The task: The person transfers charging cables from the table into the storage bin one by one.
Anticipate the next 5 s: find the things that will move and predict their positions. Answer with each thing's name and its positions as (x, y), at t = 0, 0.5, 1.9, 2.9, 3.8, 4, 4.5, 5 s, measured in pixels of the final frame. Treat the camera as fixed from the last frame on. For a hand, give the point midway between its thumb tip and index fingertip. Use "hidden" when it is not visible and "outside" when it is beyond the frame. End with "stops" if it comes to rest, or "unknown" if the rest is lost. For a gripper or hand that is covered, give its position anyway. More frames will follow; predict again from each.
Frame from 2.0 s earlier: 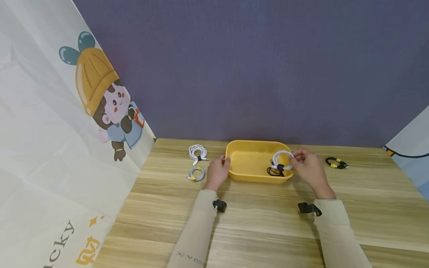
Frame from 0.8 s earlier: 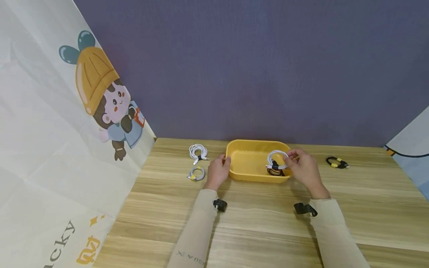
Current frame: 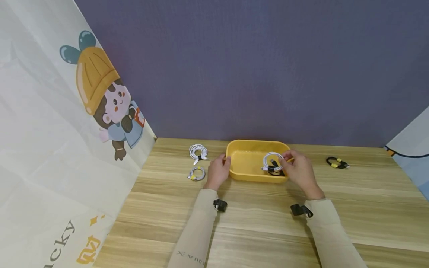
coiled white cable with black tie: (273, 162) (270, 164) (264, 164) (260, 166) stops
right hand: (284, 159) (281, 160) (273, 160) (269, 163) stops

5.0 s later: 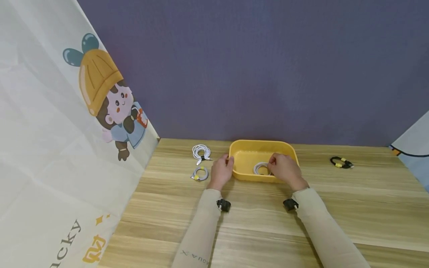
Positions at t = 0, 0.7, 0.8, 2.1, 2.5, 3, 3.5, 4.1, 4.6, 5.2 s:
right hand: (272, 166) (275, 153) (276, 152) (316, 150) (327, 154) (338, 161) (344, 167) (341, 171) stops

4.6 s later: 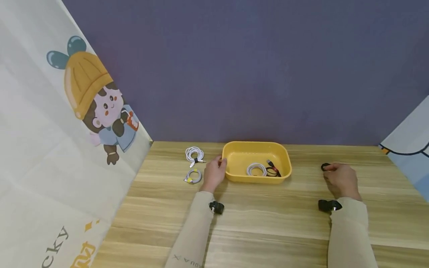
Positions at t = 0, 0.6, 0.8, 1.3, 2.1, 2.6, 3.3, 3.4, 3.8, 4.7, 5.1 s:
black cable with yellow ties: (328, 167) (329, 167) (328, 171) (327, 168) (325, 161) (320, 168) (312, 164) (312, 164) (310, 164) (305, 163) (302, 162)
right hand: (329, 172) (329, 171) (329, 175) (328, 170) (325, 164) (322, 168) (317, 167) (317, 166) (317, 165) (310, 163) (310, 162)

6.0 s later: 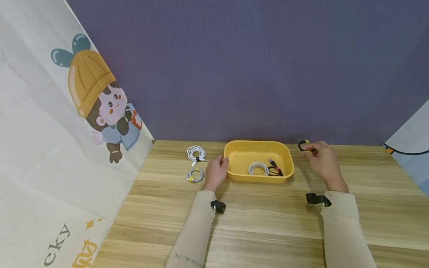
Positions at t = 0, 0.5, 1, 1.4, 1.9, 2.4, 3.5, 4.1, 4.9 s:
black cable with yellow ties: (305, 146) (303, 146) (299, 146) (294, 146) (291, 146) (288, 147) (281, 149) (278, 150) (274, 151)
right hand: (307, 151) (304, 151) (301, 151) (296, 152) (294, 153) (291, 153) (282, 155) (279, 156) (276, 157)

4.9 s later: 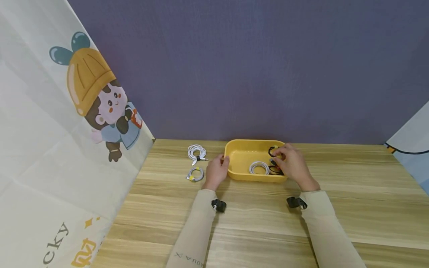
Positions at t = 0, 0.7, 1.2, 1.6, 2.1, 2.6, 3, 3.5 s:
black cable with yellow ties: (275, 152) (271, 153) (268, 152) (268, 149) (268, 145) (266, 144) (264, 141) (265, 138)
left hand: (229, 156) (228, 156) (228, 155) (229, 153) (230, 150) (231, 150) (231, 148) (232, 144)
right hand: (276, 158) (272, 159) (269, 159) (269, 155) (270, 151) (267, 149) (266, 145) (266, 142)

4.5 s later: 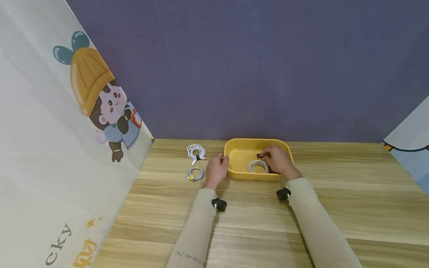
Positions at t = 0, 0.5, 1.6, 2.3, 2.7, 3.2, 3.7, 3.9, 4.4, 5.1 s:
right hand: (264, 159) (266, 159) (271, 151) (289, 143) (289, 146) stops

